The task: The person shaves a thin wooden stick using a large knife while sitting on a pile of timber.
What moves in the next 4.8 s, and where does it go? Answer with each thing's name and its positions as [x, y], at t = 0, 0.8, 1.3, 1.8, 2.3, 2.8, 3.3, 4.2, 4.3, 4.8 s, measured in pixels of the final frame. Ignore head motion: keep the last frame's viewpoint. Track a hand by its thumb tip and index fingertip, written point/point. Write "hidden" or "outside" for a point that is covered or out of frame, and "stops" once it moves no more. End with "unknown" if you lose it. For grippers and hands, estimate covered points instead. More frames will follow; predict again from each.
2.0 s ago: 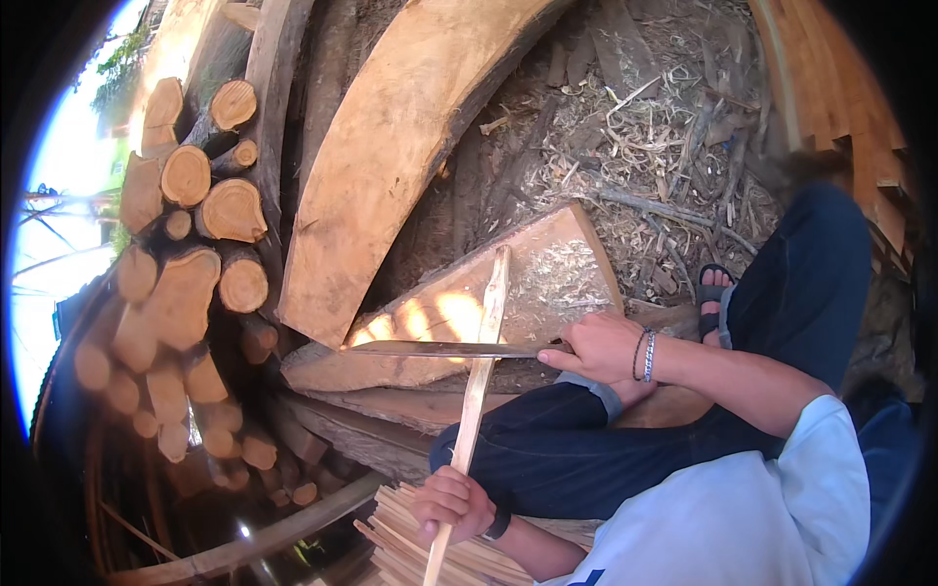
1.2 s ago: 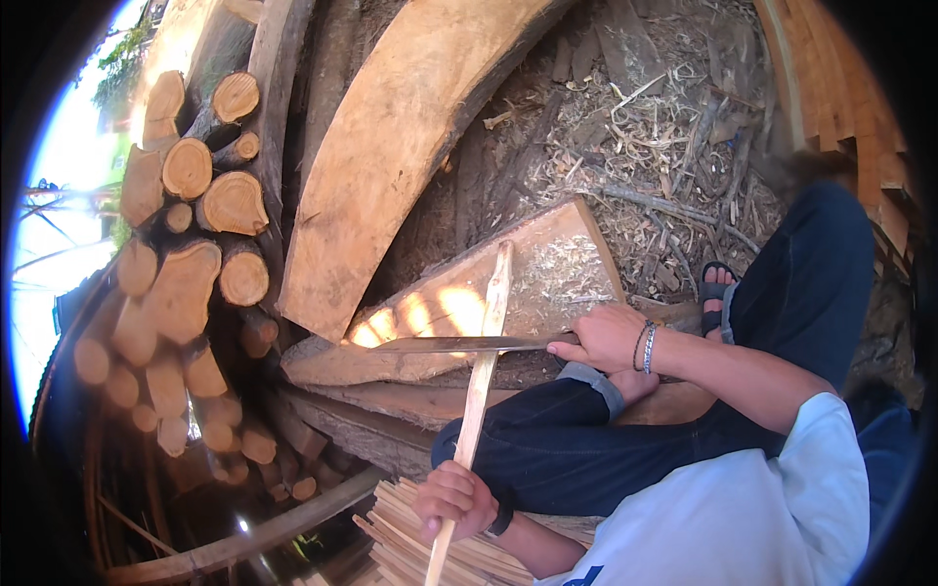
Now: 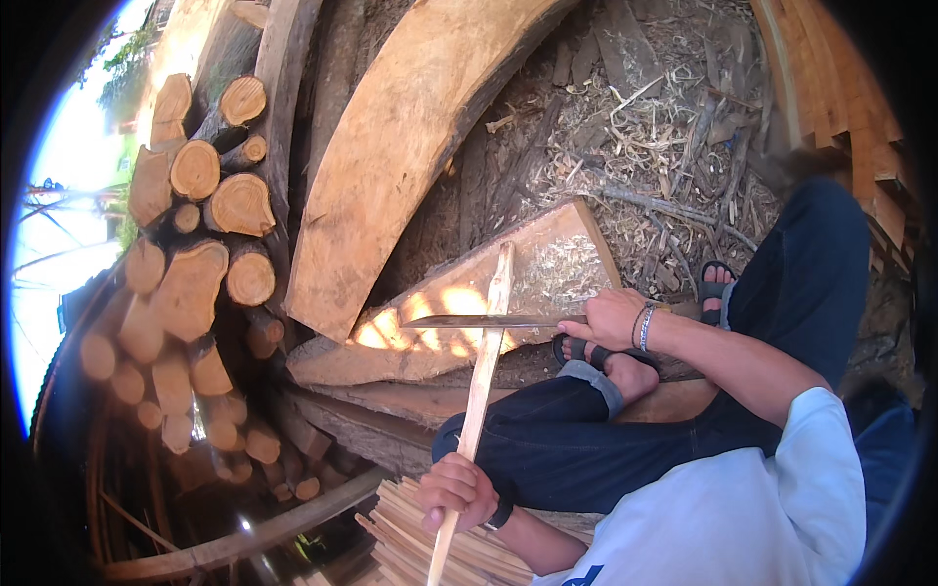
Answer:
thin pale wooden stick: [473, 419] [474, 419] [471, 422] [475, 413] [477, 417] [474, 415] [474, 415] [471, 409] [469, 414] [463, 401]
large long-bladed knife: [513, 322] [514, 324] [495, 352] [492, 348] [512, 320] [498, 336] [481, 348] [515, 316] [501, 332] [495, 335]
left hand: [438, 509]/[461, 508] [435, 509]/[460, 510] [434, 513]/[458, 513] [439, 506]/[464, 506] [440, 509]/[465, 507] [438, 508]/[462, 508] [438, 508]/[460, 509] [430, 502]/[456, 507] [427, 506]/[454, 510] [416, 492]/[439, 499]
right hand: [562, 326]/[605, 329] [562, 331]/[605, 332] [552, 354]/[595, 348] [552, 350]/[596, 346] [557, 324]/[597, 337] [550, 341]/[594, 346] [550, 343]/[595, 347] [558, 328]/[597, 337] [552, 345]/[594, 347] [556, 333]/[596, 338]

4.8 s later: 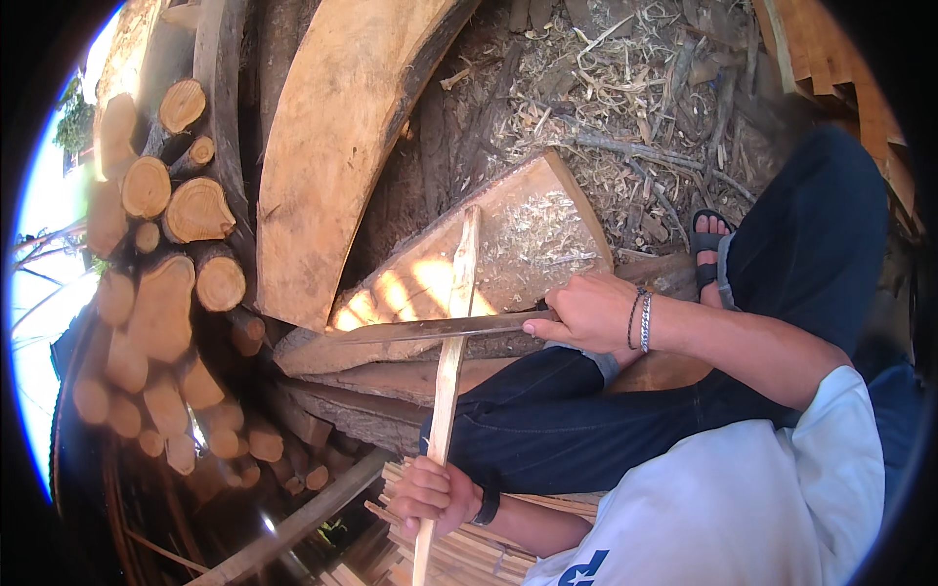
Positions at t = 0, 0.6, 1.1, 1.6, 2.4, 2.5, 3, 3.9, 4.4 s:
thin pale wooden stick: [443, 407] [411, 399] [211, 406] [190, 377] [221, 427] [217, 425] [217, 423] [262, 434] [280, 415]
large long-bladed knife: [466, 327] [525, 223] [466, 175] [448, 244] [419, 256] [459, 261] [473, 255] [545, 198] [572, 203]
left hand: [409, 514]/[436, 514] [351, 497]/[390, 505] [206, 441]/[242, 381] [197, 400]/[241, 349] [236, 448]/[271, 393] [238, 448]/[273, 391] [240, 449]/[276, 392] [250, 458]/[275, 419] [240, 455]/[269, 434]
right hand: [535, 317]/[580, 313] [565, 249]/[607, 273] [559, 250]/[602, 246] [534, 286]/[559, 292] [514, 305]/[547, 318] [536, 296]/[564, 305] [539, 284]/[570, 298] [624, 242]/[645, 231] [638, 228]/[649, 211]

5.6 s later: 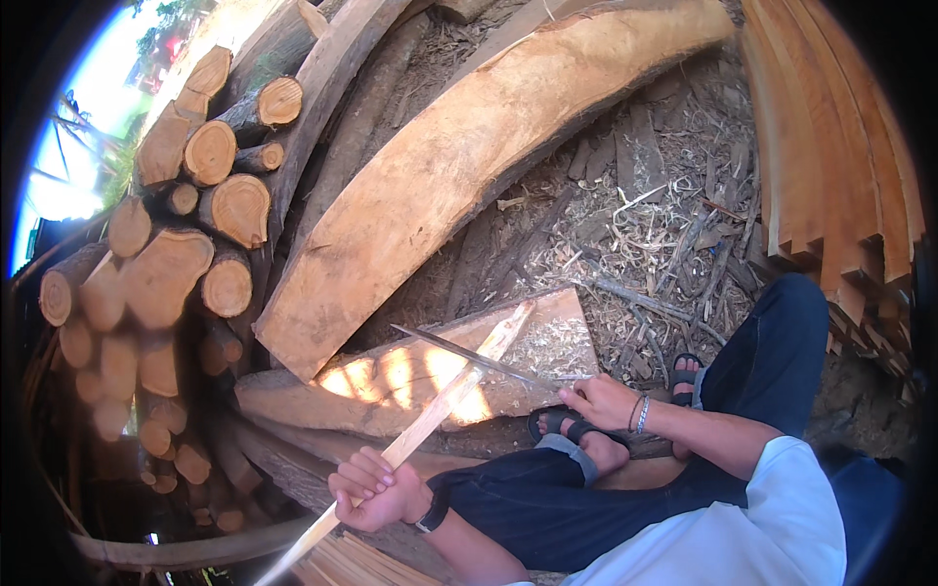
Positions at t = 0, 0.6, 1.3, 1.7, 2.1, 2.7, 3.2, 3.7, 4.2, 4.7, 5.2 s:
large long-bladed knife: [491, 365] [508, 364] [518, 342] [514, 341] [518, 348] [525, 349] [515, 349] [492, 373] [508, 358] [488, 376] [501, 357]
right hand: [561, 393]/[581, 405] [567, 388]/[586, 397] [571, 376]/[588, 392] [567, 376]/[590, 394] [570, 378]/[591, 394] [575, 374]/[597, 393] [567, 382]/[586, 407] [558, 398]/[576, 418] [561, 387]/[583, 408] [559, 396]/[580, 413] [561, 387]/[581, 411]

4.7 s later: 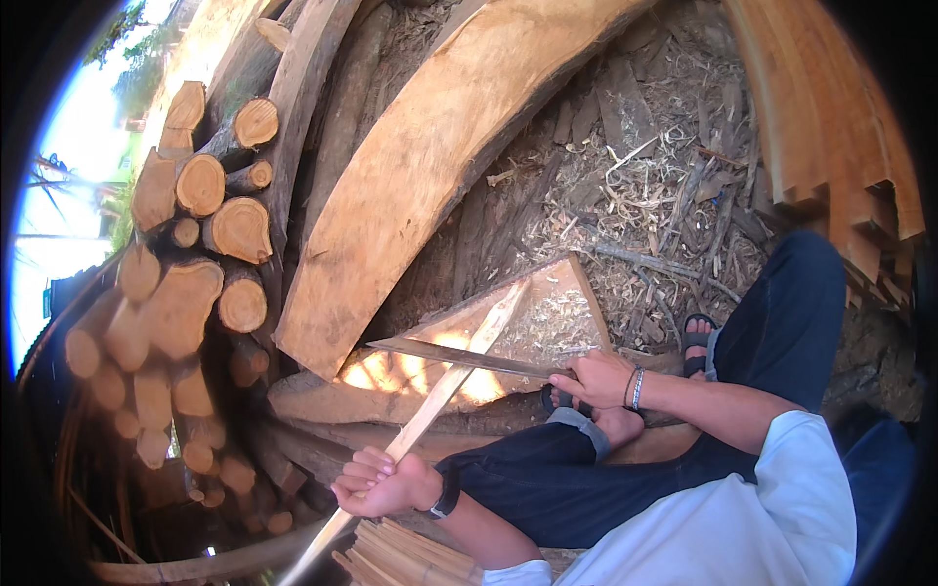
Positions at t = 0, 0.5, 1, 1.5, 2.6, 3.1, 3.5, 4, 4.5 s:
large long-bladed knife: [484, 362] [495, 342] [500, 340] [497, 346] [503, 344] [491, 350] [490, 342] [492, 339] [505, 335]
right hand: [554, 377]/[582, 390] [556, 367]/[582, 388] [558, 362]/[586, 380] [557, 370]/[586, 385] [570, 360]/[597, 374] [557, 365]/[583, 383] [558, 363]/[582, 384] [555, 369]/[578, 394] [558, 364]/[587, 383]

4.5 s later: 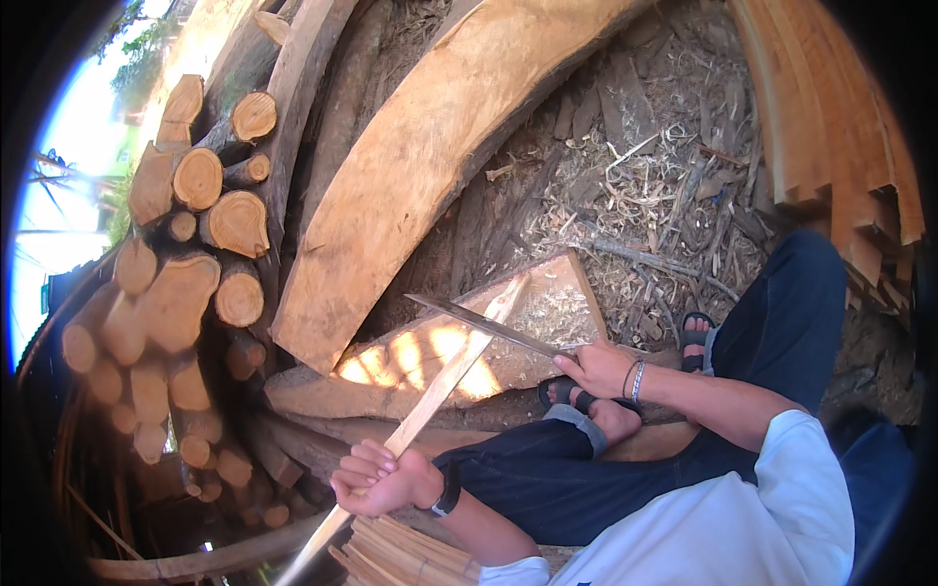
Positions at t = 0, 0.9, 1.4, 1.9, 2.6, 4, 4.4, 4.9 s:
large long-bladed knife: [501, 331] [506, 325] [488, 345] [473, 358] [502, 327] [489, 334] [487, 337] [471, 351]
right hand: [555, 360]/[584, 379] [561, 355]/[588, 373] [552, 366]/[579, 389] [542, 377]/[571, 389] [552, 366]/[575, 381] [550, 363]/[575, 385] [548, 369]/[578, 381] [537, 381]/[569, 394]

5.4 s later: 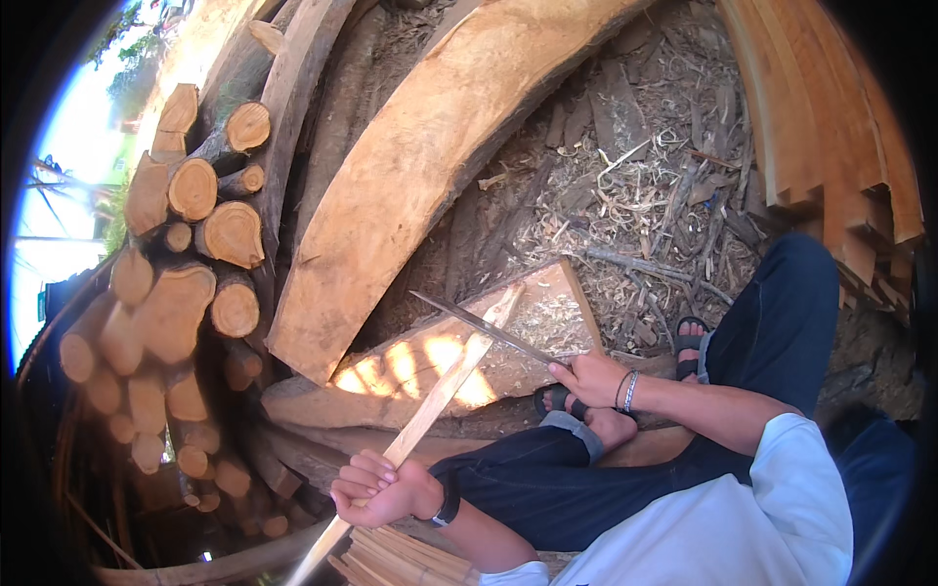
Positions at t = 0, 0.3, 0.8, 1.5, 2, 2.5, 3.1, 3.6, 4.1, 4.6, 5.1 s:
large long-bladed knife: [498, 334] [483, 349] [510, 323] [530, 309] [501, 319] [505, 317] [513, 314] [524, 313] [521, 312] [505, 323] [484, 342]
left hand: [329, 491]/[368, 499] [329, 491]/[368, 498] [330, 490]/[370, 496] [337, 489]/[374, 498] [381, 511]/[390, 506] [390, 515]/[393, 507] [387, 514]/[393, 507] [312, 493]/[364, 495] [305, 498]/[356, 490] [305, 507]/[356, 492] [316, 490]/[365, 499]
right hand: [550, 369]/[576, 387] [551, 369]/[578, 383] [559, 354]/[586, 373] [566, 346]/[596, 366] [553, 354]/[585, 374] [557, 346]/[590, 368] [563, 345]/[595, 364] [566, 348]/[596, 367] [562, 353]/[591, 372] [551, 359]/[583, 379] [545, 370]/[572, 396]

